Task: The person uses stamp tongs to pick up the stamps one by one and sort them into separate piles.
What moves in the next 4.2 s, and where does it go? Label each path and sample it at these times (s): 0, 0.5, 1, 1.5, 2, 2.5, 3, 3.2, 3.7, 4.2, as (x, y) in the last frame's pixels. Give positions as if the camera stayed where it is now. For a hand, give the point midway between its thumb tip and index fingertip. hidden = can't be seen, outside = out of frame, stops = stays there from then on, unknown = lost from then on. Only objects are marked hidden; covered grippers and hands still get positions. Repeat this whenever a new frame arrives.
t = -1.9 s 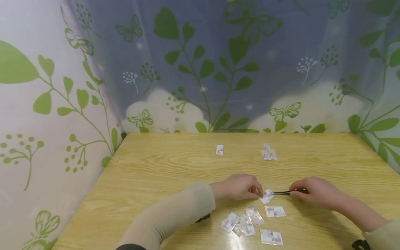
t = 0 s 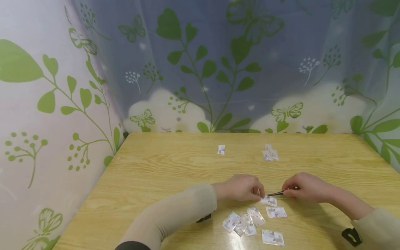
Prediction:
black stamp tongs: (282, 192) (279, 189) (280, 188) (280, 193) (280, 188) (280, 183) (263, 167) (252, 162) (230, 153) (227, 150)
white stamp with purple print: (269, 201) (268, 197) (266, 194) (263, 193) (263, 193) (263, 189) (247, 173) (236, 169) (218, 160) (215, 156)
left hand: (259, 195) (258, 193) (256, 191) (257, 191) (257, 191) (253, 194) (229, 209) (225, 214) stops
right hand: (279, 191) (275, 187) (277, 187) (277, 191) (276, 187) (276, 182) (262, 167) (251, 163) (231, 153) (228, 151)

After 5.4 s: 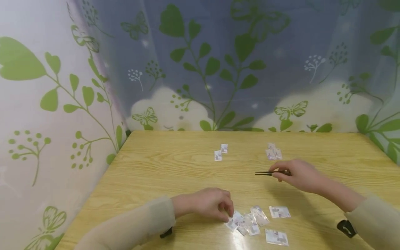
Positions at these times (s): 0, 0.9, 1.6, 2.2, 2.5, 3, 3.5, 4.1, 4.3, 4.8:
black stamp tongs: (272, 173) (264, 210) (257, 213) (254, 214) (253, 216) (252, 211) (252, 195) (253, 195) (253, 195) (254, 191)
white stamp with purple print: (234, 221) (234, 221) (235, 221) (233, 221) (235, 220) (234, 220) (236, 205) (236, 202) (236, 201) (236, 197)
left hand: (228, 214) (228, 214) (228, 214) (228, 214) (228, 214) (228, 213) (230, 201) (230, 200) (230, 200) (230, 204)
right hand: (266, 171) (259, 207) (254, 210) (252, 210) (252, 212) (250, 206) (249, 193) (250, 193) (250, 193) (252, 187)

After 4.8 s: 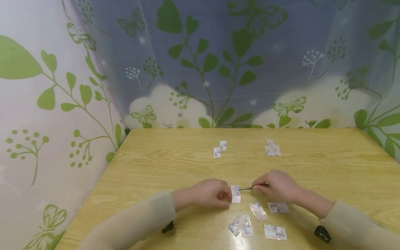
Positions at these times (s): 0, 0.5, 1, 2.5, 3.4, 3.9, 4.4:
black stamp tongs: (252, 187) (248, 161) (238, 149) (274, 186) (267, 217) (261, 219) (259, 219)
white stamp with purple print: (235, 194) (232, 166) (224, 153) stops
left hand: (229, 201) (233, 216) stops
right hand: (250, 184) (247, 161) (237, 149) (269, 184) (263, 214) (258, 216) (257, 214)

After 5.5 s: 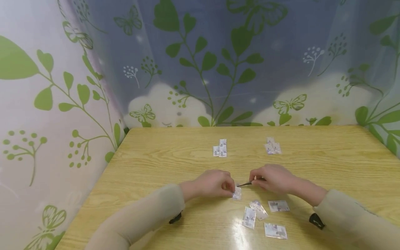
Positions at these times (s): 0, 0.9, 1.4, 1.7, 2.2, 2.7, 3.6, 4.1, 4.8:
black stamp tongs: (250, 183) (257, 181) (290, 163) (302, 158) (287, 154) (289, 154) (300, 199) (284, 211) (284, 214)
pale pink stamp: (237, 192) (240, 186) (270, 166) (282, 161) (271, 159) stops
left hand: (231, 191) (233, 190) (249, 197) stops
right hand: (249, 180) (256, 178) (287, 163) (297, 158) (283, 155) (286, 155) (294, 197) (280, 207) (281, 210)

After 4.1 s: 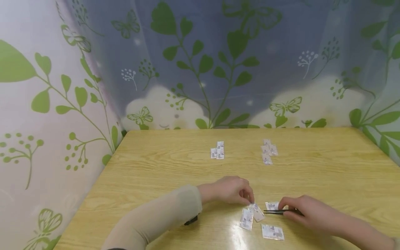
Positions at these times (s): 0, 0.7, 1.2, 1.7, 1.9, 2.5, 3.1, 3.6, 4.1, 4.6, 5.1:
black stamp tongs: (281, 212) (281, 215) (282, 215) (278, 214) (276, 214) (275, 213) (268, 188) (263, 187) (269, 191) (265, 187) (280, 174)
pale pink stamp: (257, 212) (257, 212) (257, 213) (255, 211) (254, 210) (257, 213) (253, 196) (250, 196) (250, 195) (250, 194) (260, 178)
white stamp with purple print: (273, 206) (273, 206) (273, 206) (273, 206) (273, 206) (273, 206) (271, 195) (266, 192) stops
left hand: (248, 200) (248, 200) (248, 200) (247, 200) (248, 200) (247, 200) (242, 196) (243, 190) (244, 193) (243, 192) (239, 201)
right hand: (276, 208) (277, 211) (278, 211) (274, 210) (273, 210) (273, 209) (267, 187) (262, 185) (266, 189) (263, 186) (278, 173)

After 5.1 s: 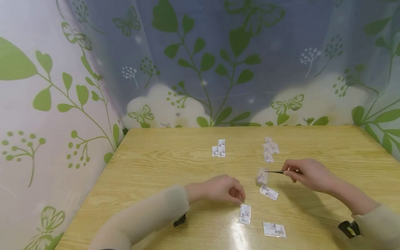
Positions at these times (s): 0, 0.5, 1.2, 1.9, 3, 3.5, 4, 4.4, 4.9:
black stamp tongs: (281, 172) (296, 157) (288, 152) (295, 168) (269, 206) (263, 208) (263, 207) (265, 199) (264, 166)
pale pink stamp: (262, 176) (279, 162) (274, 157) (273, 157) (273, 157) (273, 157) (273, 157) (273, 157) hidden
white stamp with purple print: (244, 214) (244, 214) (244, 214) (244, 214) (246, 214) (246, 215) (245, 214) (246, 205) (247, 169)
left hand: (240, 199) (239, 205) (239, 206) (239, 206) (238, 214) (238, 214) (238, 213) (237, 208) (251, 208)
right hand: (280, 171) (293, 157) (284, 152) (291, 168) (265, 204) (260, 207) (262, 205) (263, 196) (263, 165)

